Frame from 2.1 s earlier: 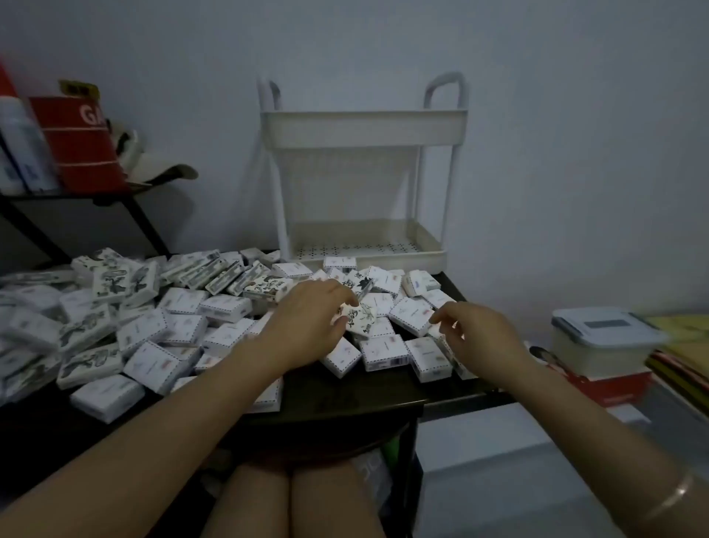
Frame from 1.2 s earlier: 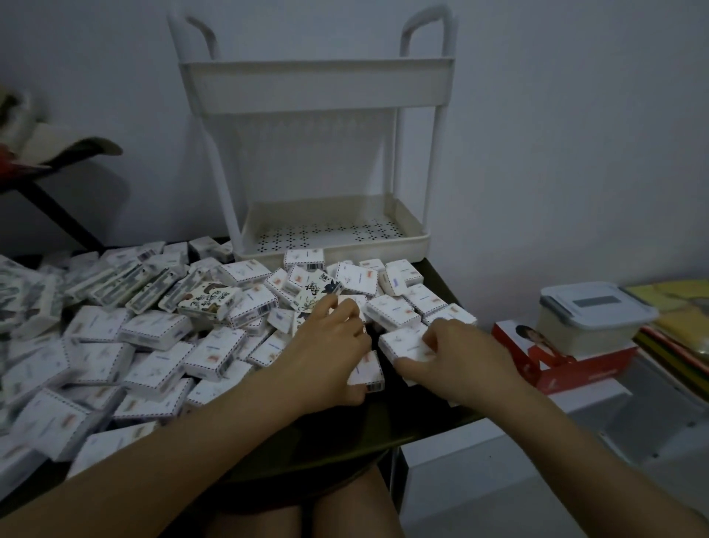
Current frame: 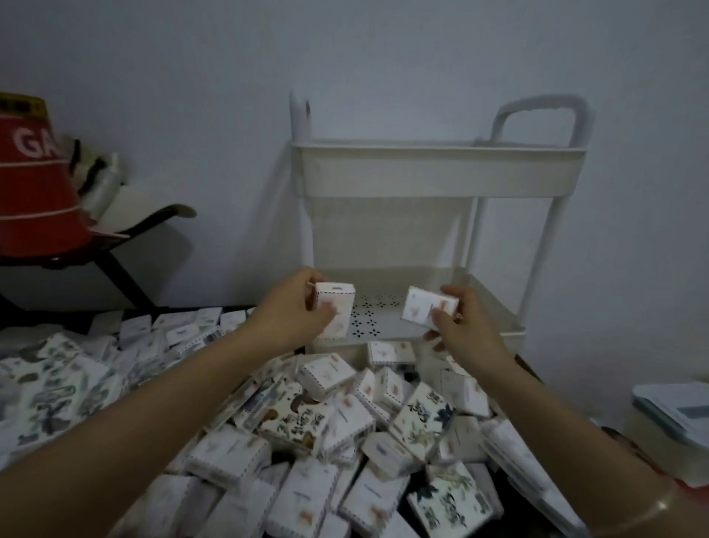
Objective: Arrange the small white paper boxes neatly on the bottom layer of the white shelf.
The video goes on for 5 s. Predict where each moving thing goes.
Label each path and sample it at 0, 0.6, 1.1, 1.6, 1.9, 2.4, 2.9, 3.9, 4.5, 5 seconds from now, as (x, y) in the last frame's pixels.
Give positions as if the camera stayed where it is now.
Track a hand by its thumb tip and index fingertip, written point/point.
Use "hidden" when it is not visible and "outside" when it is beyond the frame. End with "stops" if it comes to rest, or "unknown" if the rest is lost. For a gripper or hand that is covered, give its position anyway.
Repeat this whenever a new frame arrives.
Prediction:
small white paper box: (335, 308) (352, 333) (353, 345) (347, 346) (344, 345) (338, 343) stops
small white paper box: (430, 307) (392, 327) (396, 334) (386, 329) (353, 321) (337, 331) stops
small white paper box: (326, 375) (326, 375) (326, 375) (326, 375) (326, 375) (326, 375) (339, 375) (355, 339) (383, 275) (334, 325)
small white paper box: (391, 354) (391, 354) (391, 354) (391, 354) (391, 354) (391, 354) (391, 354) (408, 336) (413, 312) (392, 295)
left hand: (332, 303)/(330, 290) (337, 333)/(354, 313) (347, 341)/(355, 329) (332, 335)/(335, 337) (322, 334)/(346, 320) (309, 330)/(329, 333) (354, 387)/(340, 345) (350, 328)/(361, 311) (394, 284)/(385, 274) (327, 316)/(331, 311)
right hand: (435, 306)/(440, 288) (396, 327)/(399, 313) (395, 332)/(396, 318) (385, 326)/(386, 314) (342, 330)/(340, 322) (357, 322)/(342, 316) (412, 345)/(431, 360) (412, 330)/(405, 307) (417, 307)/(410, 287) (391, 292)/(387, 268)

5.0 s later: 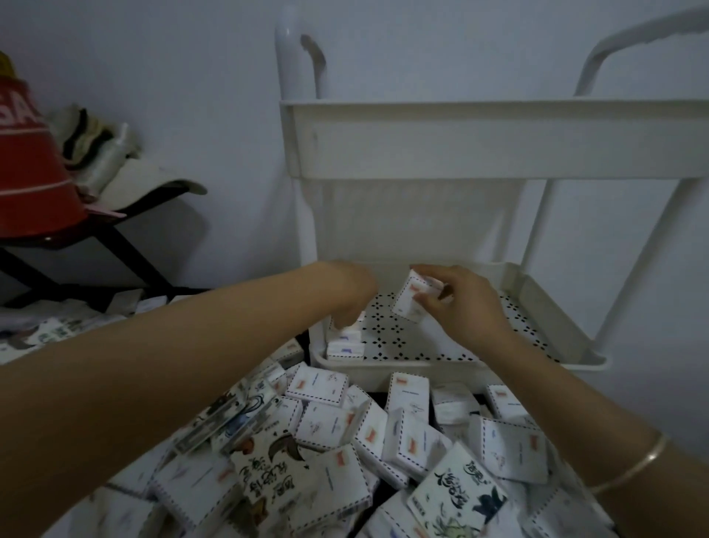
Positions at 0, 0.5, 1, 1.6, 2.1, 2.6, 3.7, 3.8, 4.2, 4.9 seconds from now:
small white paper box: (417, 295) hidden hidden (343, 313) stops
small white paper box: (371, 438) (371, 438) (371, 438) (375, 435) (364, 415) (367, 356) hidden hidden hidden (343, 303)
small white paper box: (415, 444) (415, 444) (415, 444) (415, 444) (412, 462) (421, 389) (429, 315) (416, 306) (383, 280) (346, 294)
left hand: (340, 313)/(346, 307) (355, 318)/(358, 307) (375, 350)/(393, 362) (386, 441)/(391, 400) (359, 406)/(380, 375) (350, 335)/(380, 326) (345, 292)/(351, 287) (350, 295)/(353, 292) (355, 310)/(349, 304) (387, 353)/(400, 359)
right hand: (417, 290)/(414, 259) (371, 303)/(361, 291) (368, 317)/(352, 308) (417, 388)/(395, 386) (401, 481)/(384, 412) (417, 383)/(401, 368) (427, 309)/(434, 301) (417, 300)/(426, 286) (377, 285)/(388, 274) (372, 310)/(367, 285)

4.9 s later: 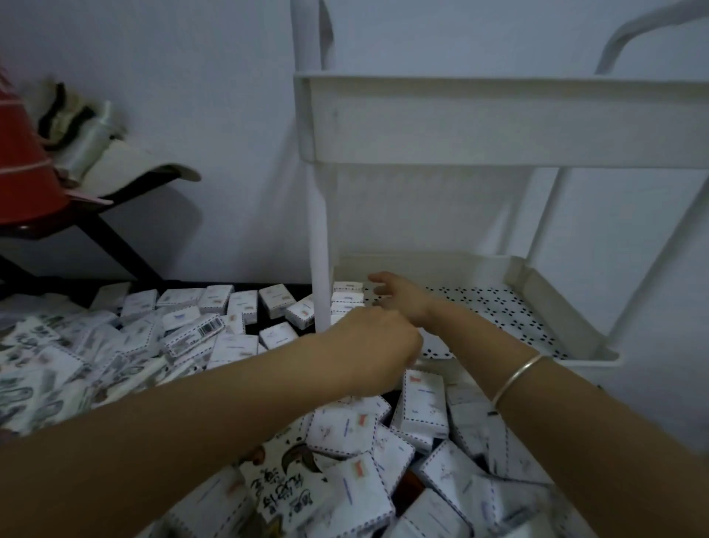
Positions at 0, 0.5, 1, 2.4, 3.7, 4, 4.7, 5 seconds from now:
small white paper box: (423, 399) (434, 392) (428, 381) hidden hidden hidden hidden (348, 281)
small white paper box: (472, 401) (472, 401) (476, 390) (370, 272) (381, 257) (378, 273) (351, 272) (349, 274)
left hand: (398, 350)/(411, 355) (454, 389)/(408, 375) (435, 396)/(431, 358) (366, 218)/(373, 203) (354, 271)/(352, 261) (351, 279)/(346, 274) (365, 334)/(382, 343) (358, 422)/(365, 398)
right hand: (377, 304)/(371, 278) (468, 338)/(482, 357) (447, 398)/(485, 391) (374, 262)/(373, 273) (376, 272)/(382, 261) (367, 283)/(363, 273) (352, 297)/(354, 271) (388, 288)/(377, 262)

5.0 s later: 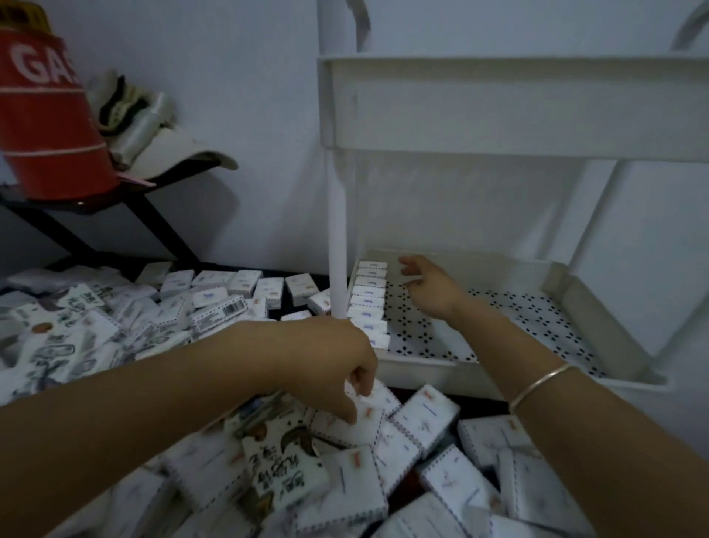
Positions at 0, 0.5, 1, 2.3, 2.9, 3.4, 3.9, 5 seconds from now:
small white paper box: (348, 422) (372, 408) (366, 356) hidden hidden hidden (376, 260) (376, 260)
small white paper box: (424, 416) (424, 416) (419, 405) (463, 306) (433, 247) (378, 249) stops
small white paper box: (345, 381) (345, 381) (345, 381) (345, 381) (345, 381) (345, 381) (345, 381) (349, 365)
left hand: (364, 414)/(374, 392) (364, 433)/(381, 391) (358, 361)/(385, 338) (408, 232)/(417, 213) (375, 257)/(374, 255) (386, 275)/(383, 262) (371, 328)/(403, 325) (349, 395)/(336, 341)
right hand: (412, 285)/(403, 258) (462, 351)/(441, 345) (405, 400)/(445, 400) (459, 293)/(470, 281) (432, 241)/(442, 227) (382, 253)/(380, 248) (402, 262)/(401, 247) (345, 408)/(401, 409)

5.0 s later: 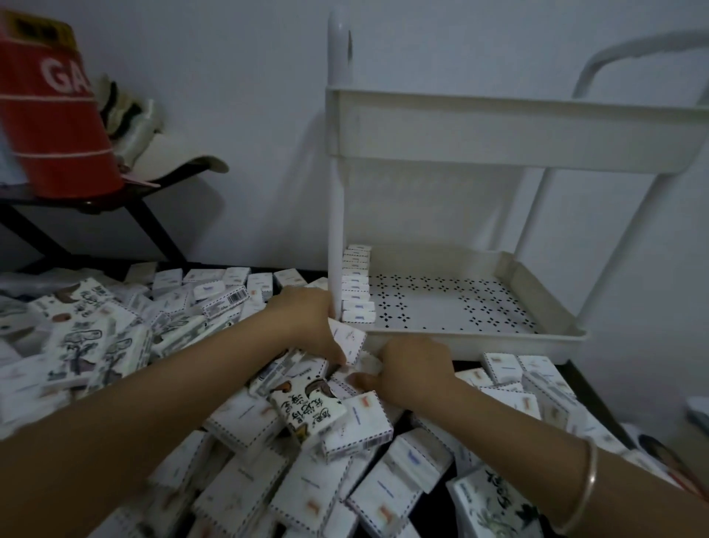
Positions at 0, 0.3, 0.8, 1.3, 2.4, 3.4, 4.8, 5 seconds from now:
small white paper box: (347, 338) (355, 318) (381, 302) hidden (368, 239) hidden (363, 246) (363, 246)
small white paper box: (360, 372) (365, 363) (431, 322) (425, 280) (384, 269) (389, 264) hidden (397, 317)
left hand: (350, 362)/(333, 320) (360, 340)/(352, 295) (370, 298)/(398, 268) (388, 240)/(413, 211) (367, 220)/(369, 215) (362, 242)/(361, 242) (394, 325)/(413, 328) (412, 365)/(422, 364)
right hand: (346, 374)/(391, 373) (351, 372)/(384, 335) (426, 310)/(429, 291) (431, 265)/(411, 261) (379, 257)/(371, 255) (394, 255)/(390, 259) (411, 298)/(403, 296) (448, 312)/(439, 314)

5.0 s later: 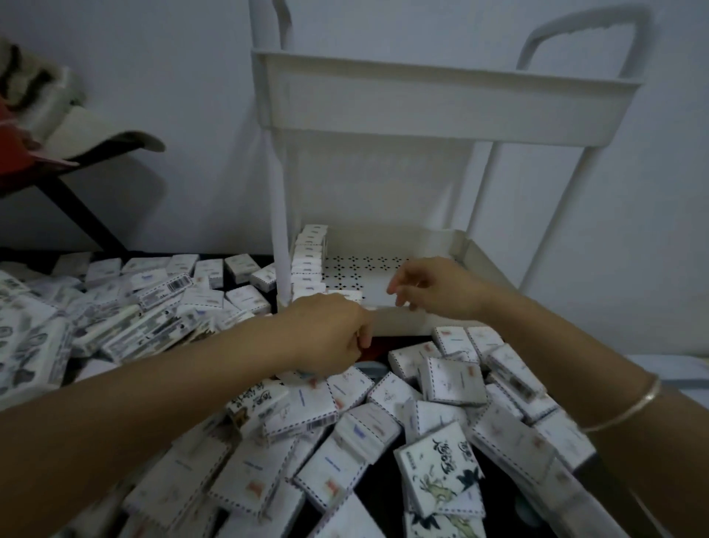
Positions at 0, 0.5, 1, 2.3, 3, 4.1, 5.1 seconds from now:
small white paper box: (349, 386) (354, 383) (353, 334) (365, 238) (346, 289) stops
small white paper box: (452, 380) (454, 380) (430, 320) (393, 261) (359, 259) (340, 277) (340, 277)
small white paper box: (299, 408) (299, 408) (299, 408) (299, 408) (299, 408) (331, 349) (354, 242)
small white paper box: (367, 432) (367, 432) (367, 432) (367, 432) (367, 432) (367, 432) (387, 279)
left hand: (360, 343)/(371, 341) (362, 396)/(362, 368) (369, 328)/(379, 306) (365, 244)/(362, 226) (347, 282)/(349, 281) (335, 378)/(337, 333) (362, 234)/(360, 219)
right hand: (396, 289)/(388, 291) (449, 390)/(436, 355) (426, 321)/(420, 304) (391, 257)/(398, 237) (353, 266)/(353, 253) (379, 358)/(358, 360) (384, 270)/(396, 264)

